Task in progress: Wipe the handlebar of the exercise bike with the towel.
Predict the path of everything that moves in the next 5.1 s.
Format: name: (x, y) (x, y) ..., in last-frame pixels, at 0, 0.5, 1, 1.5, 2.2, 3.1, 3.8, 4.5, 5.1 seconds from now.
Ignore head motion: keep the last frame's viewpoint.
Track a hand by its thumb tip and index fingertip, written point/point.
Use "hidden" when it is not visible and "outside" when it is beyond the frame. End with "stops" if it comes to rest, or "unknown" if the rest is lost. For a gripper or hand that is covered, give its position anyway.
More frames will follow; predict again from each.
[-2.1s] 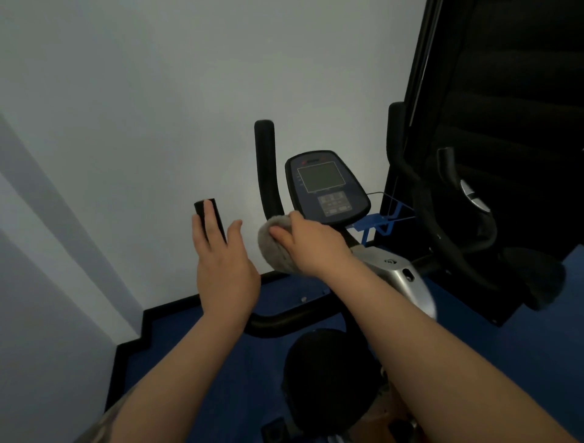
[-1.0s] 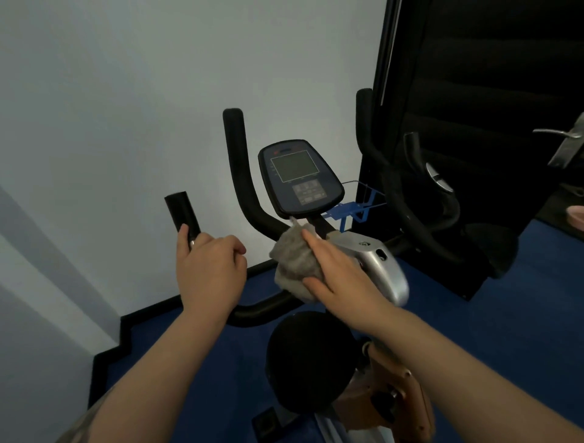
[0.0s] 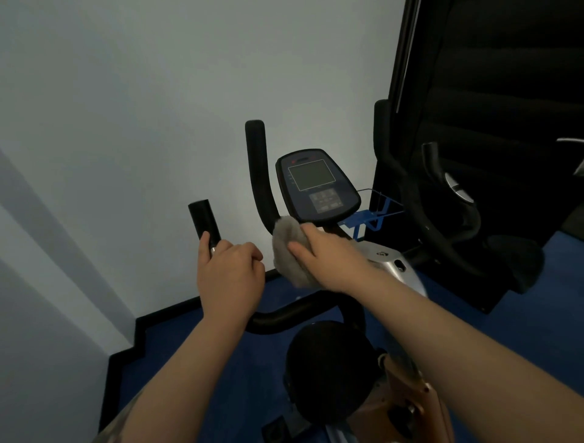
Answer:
gray towel: (288, 253) (292, 255) (304, 266) (307, 270) (317, 279) (320, 337) (374, 272) (300, 248) (293, 247)
right hand: (290, 244)/(297, 237) (296, 252)/(305, 239) (315, 284)/(320, 231) (316, 284)/(320, 237) (334, 271)/(327, 240) (349, 339)/(325, 324) (396, 221)/(373, 222) (308, 258)/(306, 221) (285, 238)/(290, 220)

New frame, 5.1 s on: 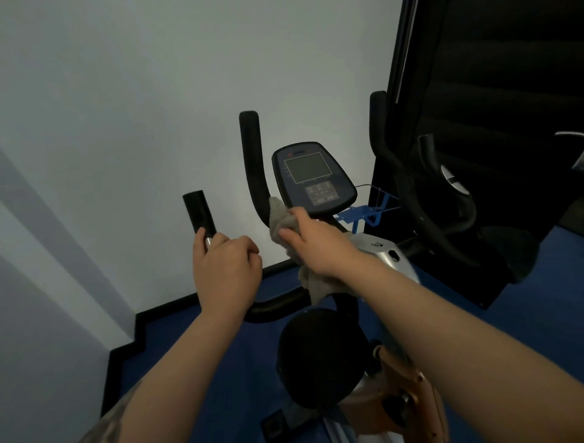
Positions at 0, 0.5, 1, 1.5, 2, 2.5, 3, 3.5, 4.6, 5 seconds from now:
gray towel: (287, 237) (281, 233) (261, 209) (267, 214) (265, 209) (260, 209) (268, 211) (291, 230) (304, 252) (287, 301)
left hand: (249, 251)/(254, 255) (205, 189)/(212, 183) (201, 186)/(208, 184) (202, 186)/(208, 184) (201, 187)/(208, 185) (201, 187)/(209, 185) (203, 187)/(198, 178) (210, 229)/(179, 188) (211, 227)/(175, 198) (210, 226)/(173, 199)
right hand: (280, 228)/(285, 211) (275, 219)/(278, 217) (244, 178)/(262, 156) (245, 191)/(260, 184) (236, 174)/(263, 168) (236, 185)/(264, 178) (256, 216)/(270, 209) (292, 241)/(296, 231) (317, 257)/(301, 214) (289, 277)/(272, 287)

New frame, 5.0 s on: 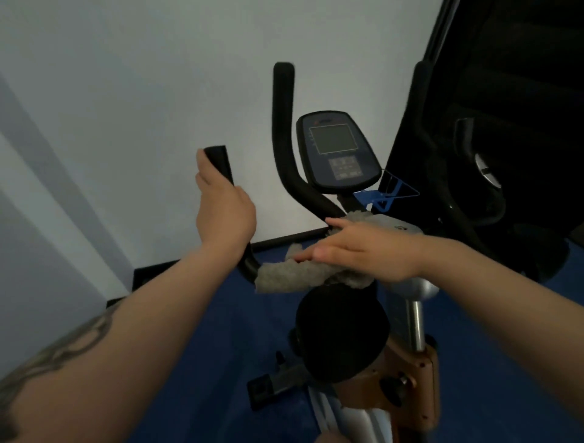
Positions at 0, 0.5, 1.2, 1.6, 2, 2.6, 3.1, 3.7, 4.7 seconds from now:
gray towel: (306, 272) (274, 284) (264, 299) (260, 299) (260, 298) (351, 218) (325, 233) stops
left hand: (230, 185)/(194, 150) (234, 185)/(205, 151) (235, 183)/(215, 164) stops
right hand: (313, 247)/(291, 256) (279, 286)/(283, 285) (259, 284)/(267, 287) (241, 279)/(256, 289) (240, 263)/(261, 282) (357, 166)/(367, 153) (321, 174)/(310, 180) (321, 223)/(325, 196) (317, 215)/(322, 202)

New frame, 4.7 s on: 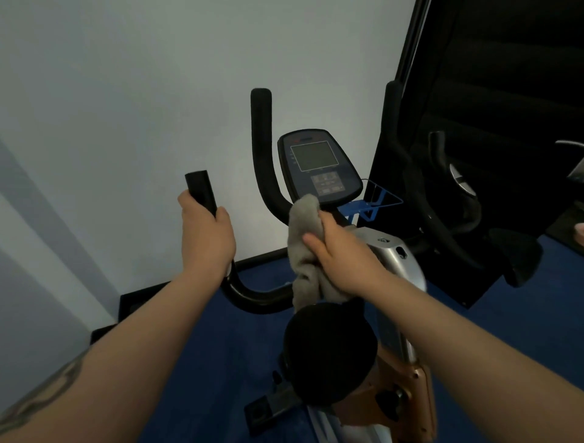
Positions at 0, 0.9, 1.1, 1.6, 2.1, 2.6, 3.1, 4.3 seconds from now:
gray towel: (306, 250) (315, 246) (310, 254) (319, 257) (299, 250) (284, 240) (277, 243) (266, 221)
right hand: (301, 233)/(306, 220) (316, 255)/(319, 219) (309, 224)/(313, 230) (328, 241)/(329, 248) (301, 216)/(297, 212) (284, 216)/(284, 199) (279, 210)/(289, 210) (251, 172)/(264, 190)

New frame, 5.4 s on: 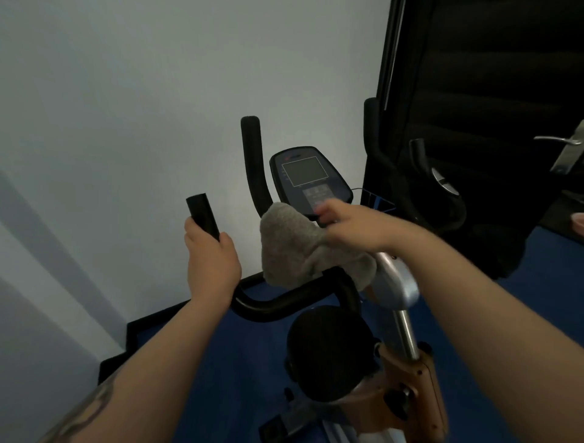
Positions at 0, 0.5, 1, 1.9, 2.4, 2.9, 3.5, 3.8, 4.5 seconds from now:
gray towel: (301, 248) (298, 245) (291, 251) (250, 210) (231, 143) (243, 157) (249, 155) (252, 156) (245, 172)
left hand: (219, 231)/(193, 214) (217, 229)/(191, 212) (217, 229)/(186, 211) (205, 183)/(210, 202) stops
right hand: (318, 232)/(313, 216) (297, 246)/(302, 234) (282, 232)/(292, 228) (248, 163)/(257, 166) (237, 98)/(230, 104) (234, 103)/(238, 125) (233, 147)/(261, 136) (235, 156)/(258, 147) (232, 143)/(248, 144)

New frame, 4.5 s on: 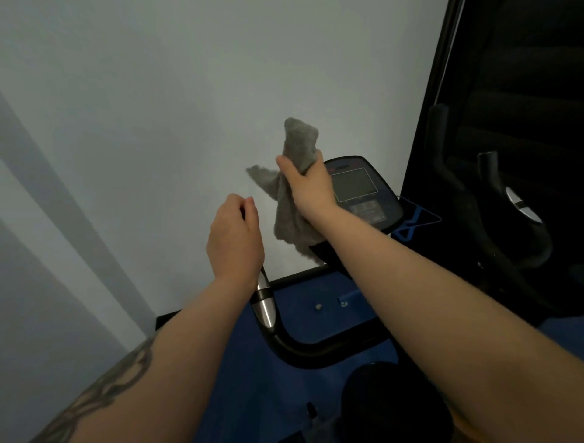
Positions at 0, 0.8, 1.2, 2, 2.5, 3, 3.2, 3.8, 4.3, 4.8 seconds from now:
gray towel: (290, 187) (309, 222) (335, 272) (372, 303) (395, 304) (385, 310) (358, 292) (341, 276) (310, 249) (343, 272)
left hand: (245, 200)/(250, 219) (246, 197)/(250, 217) (250, 199)/(242, 202) (266, 265)/(237, 242) stops
right hand: (279, 155)/(295, 156) (282, 179)/(306, 171) (294, 244)/(307, 246) (389, 308)/(376, 279) (396, 332)/(385, 304) (390, 340)/(389, 282) (363, 284)/(354, 249) (347, 260)/(351, 234) (310, 236)/(328, 220) (367, 286)/(343, 254)

